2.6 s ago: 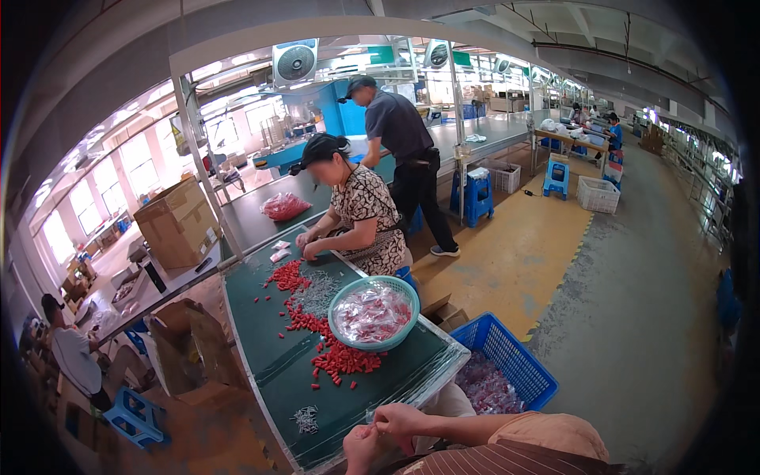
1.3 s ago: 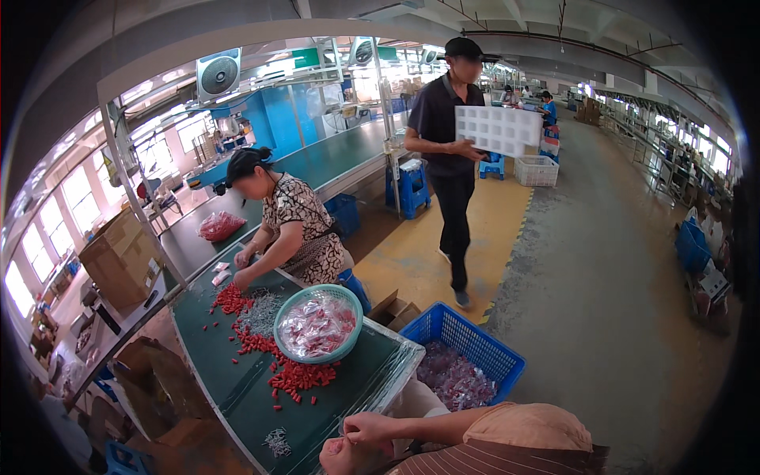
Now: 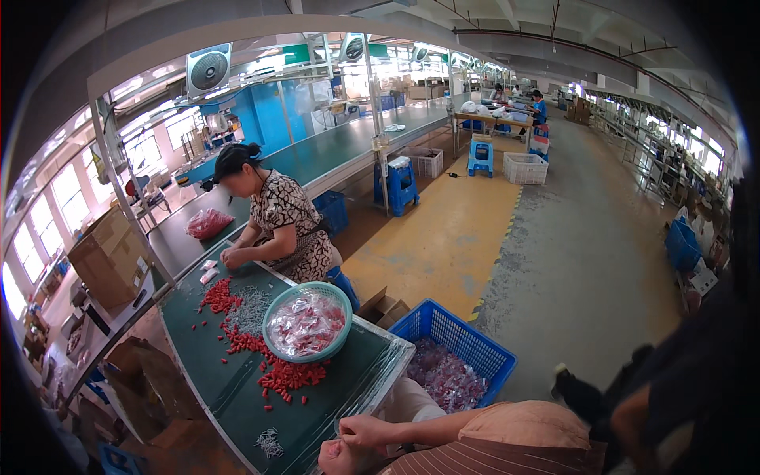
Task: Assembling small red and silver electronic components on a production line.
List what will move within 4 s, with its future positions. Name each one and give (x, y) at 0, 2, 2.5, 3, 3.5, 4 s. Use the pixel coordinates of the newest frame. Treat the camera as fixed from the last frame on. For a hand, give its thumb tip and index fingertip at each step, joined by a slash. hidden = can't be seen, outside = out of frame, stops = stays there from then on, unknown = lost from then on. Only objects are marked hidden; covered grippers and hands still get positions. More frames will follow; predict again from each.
small clear zip bag: hidden (348, 437) (319, 449) stops
left hand: (345, 443)/(346, 445) (347, 448)/(347, 442) (316, 456)/(318, 462) (319, 456)/(325, 457) stops
right hand: (344, 440)/(345, 437) (353, 437)/(350, 434) (338, 415)/(336, 412) (285, 425)/(281, 421) (286, 421)/(285, 417) (299, 409)/(297, 406)

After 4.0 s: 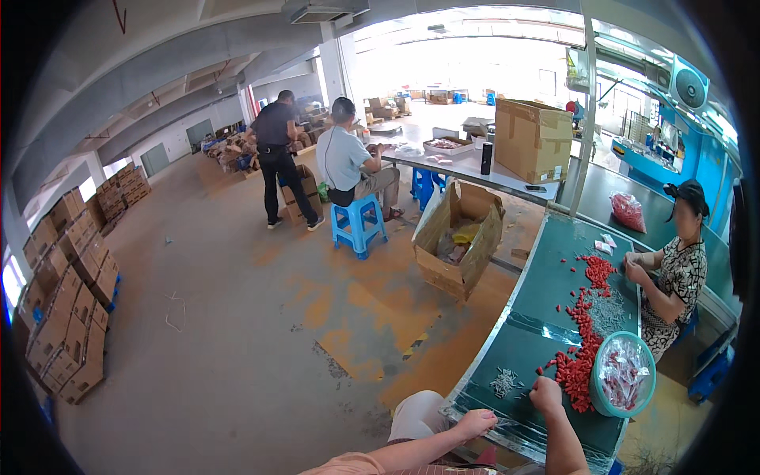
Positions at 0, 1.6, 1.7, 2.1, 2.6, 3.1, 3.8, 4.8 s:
left hand: (499, 420)/(493, 426) (498, 418)/(493, 424) (498, 417)/(493, 423) (497, 425)/(493, 429) (504, 412)/(500, 411) stops
right hand: (536, 393)/(538, 390) (531, 396)/(533, 395) (531, 396)/(532, 394) (534, 400)/(535, 399) (522, 416)/(520, 411) (527, 406)/(526, 400) (527, 397)/(528, 395) (559, 395)/(559, 389)

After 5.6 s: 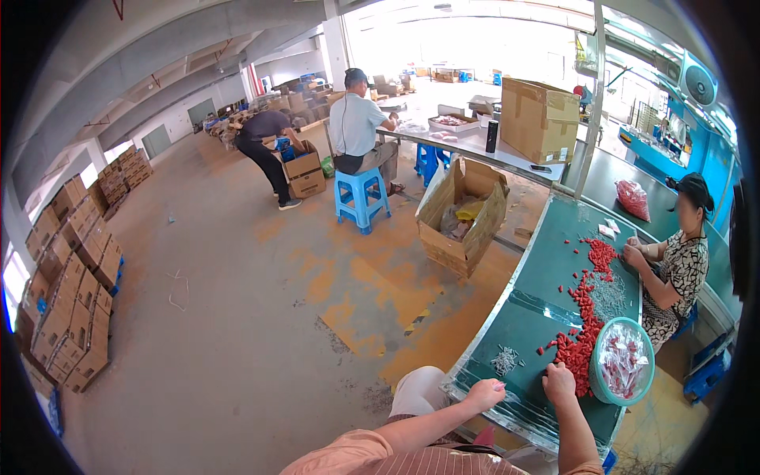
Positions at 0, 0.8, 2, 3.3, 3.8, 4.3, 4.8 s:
small clear zip bag: (511, 395) (512, 386) (514, 404) (527, 398) (528, 400) (535, 399) (559, 417)
left hand: (504, 392)/(500, 394) (511, 388)/(505, 389) (520, 395)/(519, 399) (527, 396)/(526, 396) (527, 400)/(526, 401) (524, 413)/(528, 412) (527, 424)/(533, 419)
right hand: (549, 379)/(553, 375) (519, 386)/(524, 380) (520, 407)/(520, 404) (532, 399)/(538, 391) (530, 404)/(536, 397) (546, 398)/(549, 393) (574, 418)/(576, 413)

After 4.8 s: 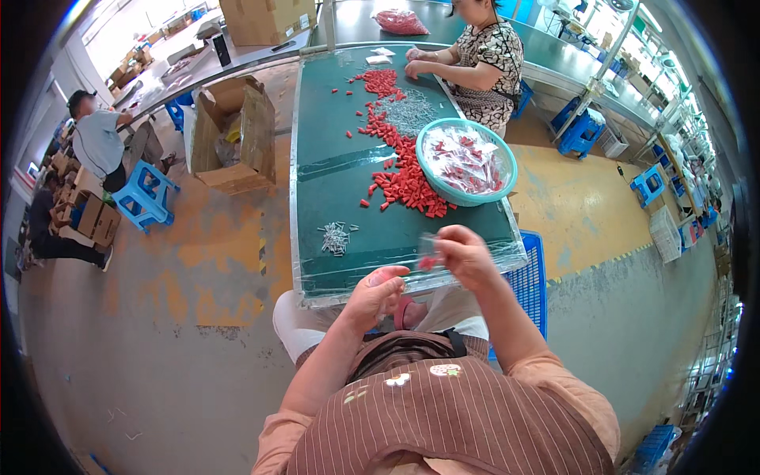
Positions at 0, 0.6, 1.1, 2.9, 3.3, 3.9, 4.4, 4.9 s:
small clear zip bag: hidden (379, 266) (403, 271) (371, 275) (374, 266) (361, 273) (385, 273) (382, 271)
left hand: (400, 281)/(404, 272) (387, 266)/(391, 270) (408, 273)/(403, 282) (359, 276)/(366, 282) (368, 270)/(366, 266) (362, 274)/(360, 278) (386, 275)/(383, 279) (382, 278)/(380, 282)
right hand: (446, 243)/(445, 237) (478, 248)/(476, 245) (408, 269)/(409, 270) (379, 265)/(376, 256) (385, 263)/(379, 251) (375, 268)/(378, 261) (390, 273)/(393, 275) (388, 274)/(394, 274)

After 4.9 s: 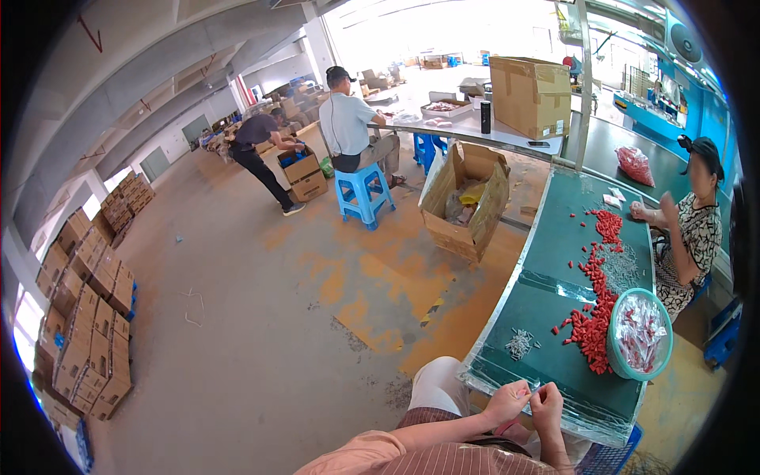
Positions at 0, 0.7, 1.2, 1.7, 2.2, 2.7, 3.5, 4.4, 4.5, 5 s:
small clear zip bag: (533, 391) (521, 390) (512, 386) (516, 383) (519, 375) (519, 378) (517, 372) (521, 372) (522, 373) (514, 373)
left hand: (530, 396)/(526, 398) (516, 389)/(514, 391) (506, 390)/(502, 392) (506, 383)/(504, 384) (511, 376)/(507, 377) (514, 377)/(510, 378) (508, 373)/(506, 378) (520, 373)/(514, 374) (520, 374)/(515, 375) (511, 369)/(506, 373)
right hand: (536, 396)/(540, 398) (520, 400)/(523, 401) (535, 351)/(538, 345) (542, 355)/(543, 351) (535, 370)/(537, 367) (530, 376)/(528, 375) (536, 356)/(537, 354) (527, 374)/(527, 374) (528, 378)/(528, 376) (535, 374)/(533, 375)

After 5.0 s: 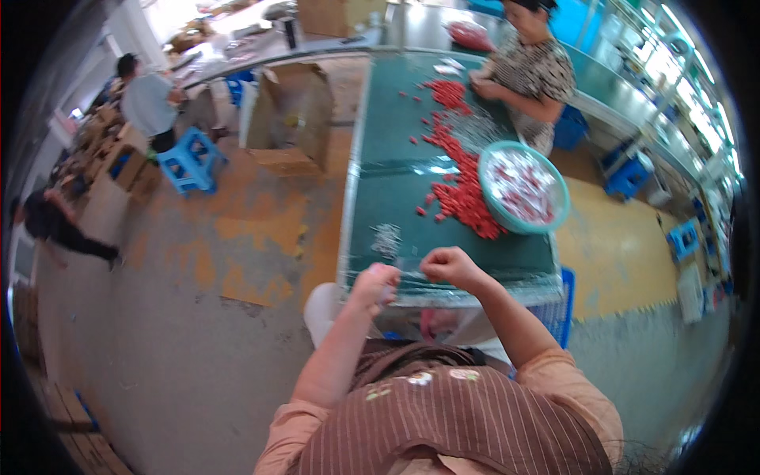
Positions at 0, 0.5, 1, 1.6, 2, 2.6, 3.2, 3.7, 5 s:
small clear zip bag: (407, 277) (410, 277) (409, 271) (418, 277) (425, 276) (429, 276) (428, 281) (422, 278) (419, 282)
left hand: (401, 275)/(399, 280) (400, 281)/(398, 285) (397, 277)/(396, 282) (406, 280)/(405, 284) (423, 277)/(419, 278) (420, 277)/(418, 279) (428, 278)/(422, 282) (415, 280)/(412, 284) (420, 281)/(416, 282)
right hand: (429, 271)/(429, 273) (481, 238)/(484, 229) (476, 233)/(478, 228) (460, 245)/(458, 242) (433, 280)/(427, 274) (442, 270)/(436, 264) (442, 284)/(440, 281) (433, 258)/(431, 254) (431, 288)/(428, 283)

